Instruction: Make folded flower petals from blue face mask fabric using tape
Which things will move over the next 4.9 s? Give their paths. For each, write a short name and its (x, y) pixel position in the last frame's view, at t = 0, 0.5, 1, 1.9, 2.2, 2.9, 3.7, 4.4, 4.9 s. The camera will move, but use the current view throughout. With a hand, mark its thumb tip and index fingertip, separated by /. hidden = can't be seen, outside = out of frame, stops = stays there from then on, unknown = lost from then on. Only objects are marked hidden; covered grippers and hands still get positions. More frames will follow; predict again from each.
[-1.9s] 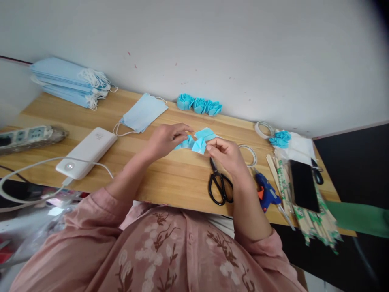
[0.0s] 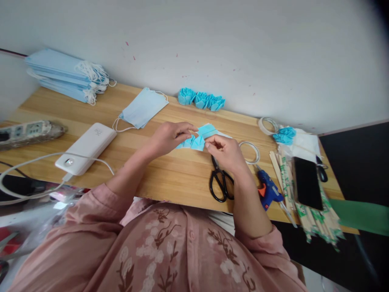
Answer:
pleated blue mask fabric strip: (196, 141) (195, 142) (195, 141) (195, 136) (197, 138) (208, 131) (211, 126) (206, 129) (202, 131)
left hand: (191, 135)/(197, 132) (190, 135)/(198, 130) (190, 135)/(198, 129) (191, 131)/(197, 119) (192, 134)/(200, 124) (208, 150)/(203, 159) (212, 138)/(207, 143) (206, 140)/(203, 145) (204, 142)/(197, 145)
right hand: (207, 145)/(206, 149) (206, 146)/(206, 150) (206, 145)/(205, 149) (198, 143)/(198, 123) (198, 144)/(198, 125) (214, 138)/(217, 119) (212, 138)/(217, 119) (215, 136)/(218, 120) (218, 134)/(216, 120)

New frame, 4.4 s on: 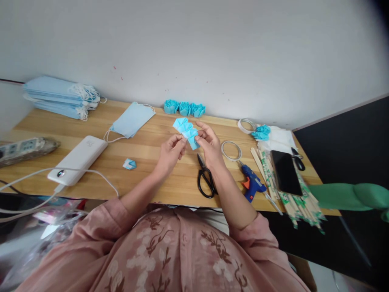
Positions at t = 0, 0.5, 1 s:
left hand: (187, 141)/(185, 145) (186, 143)/(180, 146) (176, 161)/(179, 159)

